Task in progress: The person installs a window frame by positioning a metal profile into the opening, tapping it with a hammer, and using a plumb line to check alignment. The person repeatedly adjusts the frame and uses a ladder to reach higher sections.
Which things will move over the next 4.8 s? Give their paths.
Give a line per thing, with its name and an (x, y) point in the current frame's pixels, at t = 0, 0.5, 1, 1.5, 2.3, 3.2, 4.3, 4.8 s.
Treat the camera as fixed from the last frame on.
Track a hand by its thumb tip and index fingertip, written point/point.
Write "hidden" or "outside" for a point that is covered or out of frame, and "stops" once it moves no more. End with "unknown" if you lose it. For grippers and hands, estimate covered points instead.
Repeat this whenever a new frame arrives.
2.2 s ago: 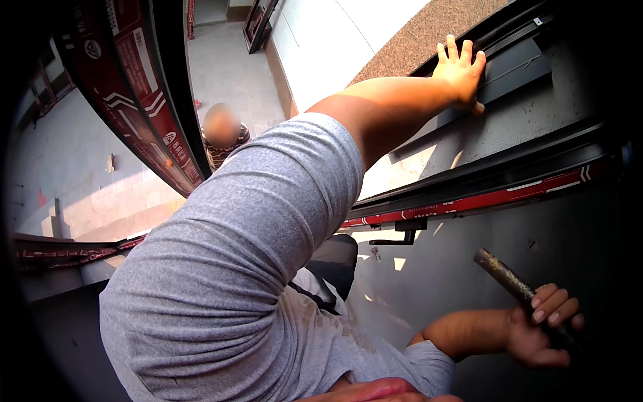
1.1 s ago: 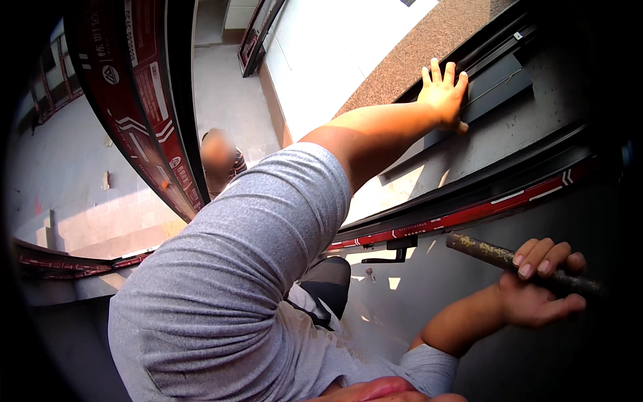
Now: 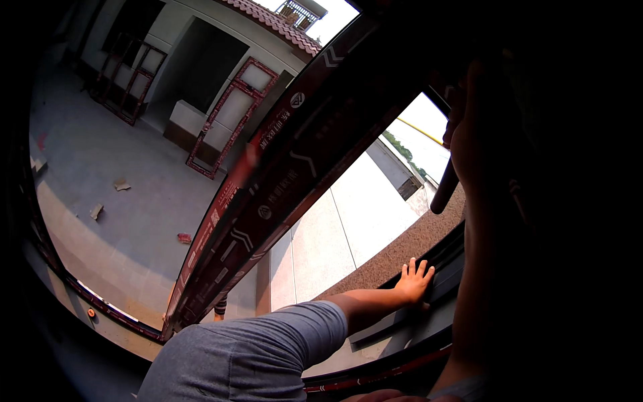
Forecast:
hatchet with wooden handle: (454, 166) (453, 197) (449, 227) outside outside outside outside outside
dark gray metal profile with string: (412, 305) (409, 314) (406, 319) (428, 300) (418, 305) (429, 297) (401, 300) (330, 328)
blue plumb bob: hidden hidden hidden (346, 339) hidden hidden (358, 356) (251, 374)
red-taped window sash with black handle: (387, 374) (387, 374) (387, 374) (387, 374) (387, 374) (387, 374) (387, 374) (359, 381)
left hand: (424, 307)/(431, 266) (425, 305)/(432, 266) (426, 308)/(433, 269) (426, 310)/(433, 268) (427, 306)/(432, 264) (430, 306)/(436, 278) (420, 304)/(419, 262) (327, 364)/(338, 310)
right hand: (461, 86)/(454, 99) (471, 149)/(480, 135) (475, 175)/(471, 168) outside/(443, 398) outside outside outside (347, 401)/(349, 397)

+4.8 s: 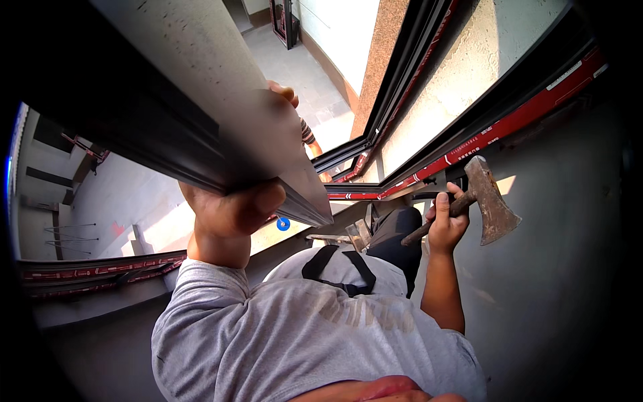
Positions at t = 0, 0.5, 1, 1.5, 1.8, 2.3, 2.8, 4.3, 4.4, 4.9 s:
hatchet with wooden handle: (466, 201) (458, 151) (449, 122) (450, 120) (427, 119) (418, 157) (355, 206) (314, 184) stops
dark gray metal profile with string: (236, 131) (177, 285) (184, 324) (186, 302) (183, 279) (201, 278) (211, 277) (227, 267) (227, 260) (245, 250)
blue plumb bob: (283, 223) (283, 249) (284, 267) (257, 275) (261, 266) (299, 233) (283, 249) (285, 236) (287, 237) (297, 233)
red-taped window sash with black handle: (442, 163) (431, 142) (423, 113) (424, 109) (426, 100) (424, 110) (424, 110) (424, 110) (424, 110) (427, 104)
left hand: (272, 202)/(252, 83) (200, 325)/(157, 235) (208, 353)/(157, 284) (213, 339)/(168, 266) (216, 323)/(179, 245) (236, 316)/(205, 242) (245, 323)/(214, 241) (259, 296)/(233, 243) (258, 293)/(240, 238) (273, 296)/(271, 245)
right hand: (443, 194)/(447, 186) (438, 150)/(439, 147) (431, 118)/(431, 115) (431, 120)/(432, 117) (427, 127)/(431, 121) (420, 159)/(426, 146) (360, 211)/(364, 205) (434, 160)/(433, 153) (458, 145)/(451, 136) (457, 120)/(444, 121)

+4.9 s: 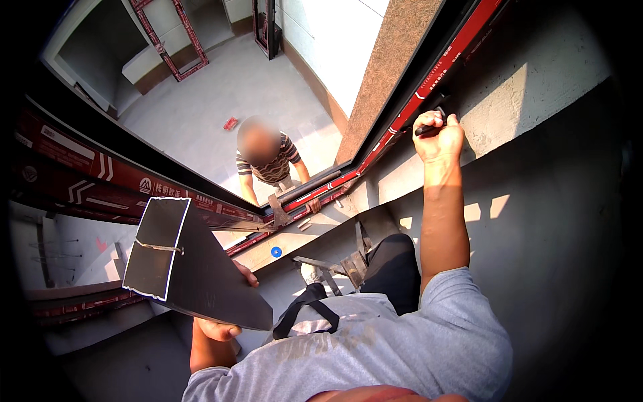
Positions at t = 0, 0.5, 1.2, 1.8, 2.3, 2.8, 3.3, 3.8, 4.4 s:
dark gray metal profile with string: (206, 276) (220, 243) (230, 248) (238, 263) (231, 268) (231, 261) (214, 273) (234, 274) (304, 252)
blue plumb bob: (276, 251) (287, 237) (305, 234) (303, 253) (306, 268) (312, 280) (317, 276) (294, 280) hidden
red-taped window sash with black handle: (419, 94) (419, 90) (416, 87) (415, 94) (411, 83) (412, 81) (407, 83) (416, 81) (412, 100)
left hand: (243, 333)/(237, 269) (253, 309)/(255, 242) (266, 311)/(268, 245) (275, 324)/(271, 261) (268, 329)/(263, 267) (262, 324)/(261, 262) (264, 338)/(257, 275) (269, 337)/(269, 274) (314, 277)/(314, 237)
right hand: (453, 113)/(439, 113) (449, 111)/(433, 113) (433, 110)/(429, 113) (420, 119)/(426, 108) (419, 107)/(418, 103) (422, 105)/(423, 102) (428, 99)/(434, 102) (436, 99)/(428, 103) (302, 277)/(309, 220)

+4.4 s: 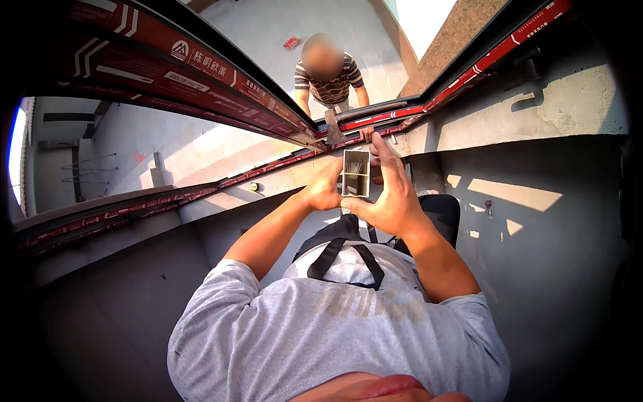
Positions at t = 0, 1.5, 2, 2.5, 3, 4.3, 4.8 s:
dark gray metal profile with string: (356, 176) (367, 147) (355, 154) (343, 161) stops
left hand: (360, 206)/(370, 161) (335, 180)/(328, 170) (372, 125)/(364, 100) (373, 130)/(365, 109) stops
right hand: (349, 202)/(374, 137) (365, 146)/(381, 122) (500, 135)/(510, 127) (560, 108)/(547, 92) (553, 84)/(539, 84) (443, 176)/(457, 170) (393, 233)/(419, 225)

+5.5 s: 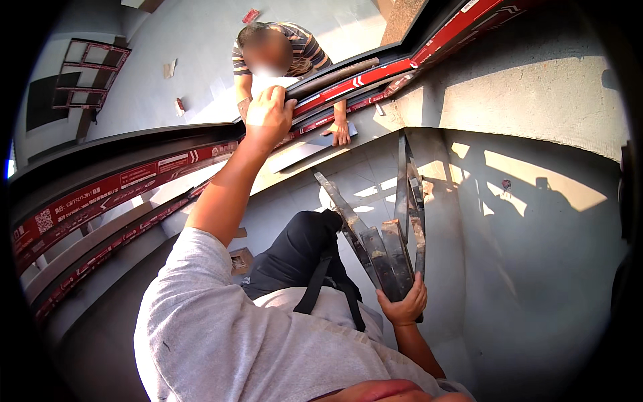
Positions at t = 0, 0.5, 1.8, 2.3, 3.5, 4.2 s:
hatchet with wooden handle: (303, 88) (298, 99) (253, 181) stops
dark gray metal profile with string: (311, 149) (311, 149) (311, 149) (306, 147) (297, 166) (224, 186)
blue plumb bob: hidden hidden (323, 135) (323, 135) (285, 171) hidden
left hand: (293, 101)/(284, 91) (291, 86)/(284, 79) (256, 179)/(257, 176) (254, 216)/(251, 213) (246, 198)/(244, 189) (216, 233)/(222, 202)

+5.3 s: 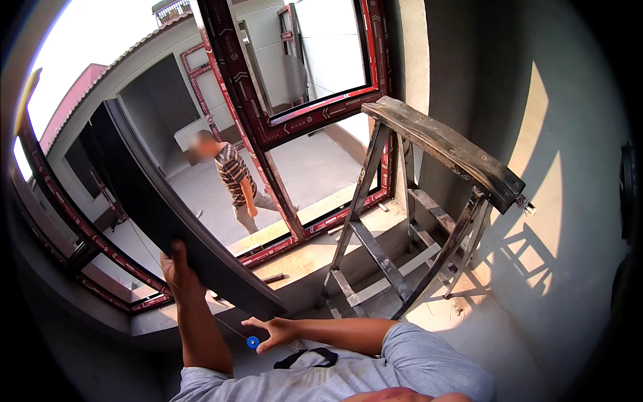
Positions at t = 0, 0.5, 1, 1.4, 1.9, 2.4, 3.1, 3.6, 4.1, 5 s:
dark gray metal profile with string: (181, 231) outside hidden hidden hidden hidden hidden hidden hidden hidden
left hand: (176, 242)/(182, 231) outside/(157, 382) unknown
right hand: (262, 354)/(248, 323) outside outside outside outside outside outside unknown

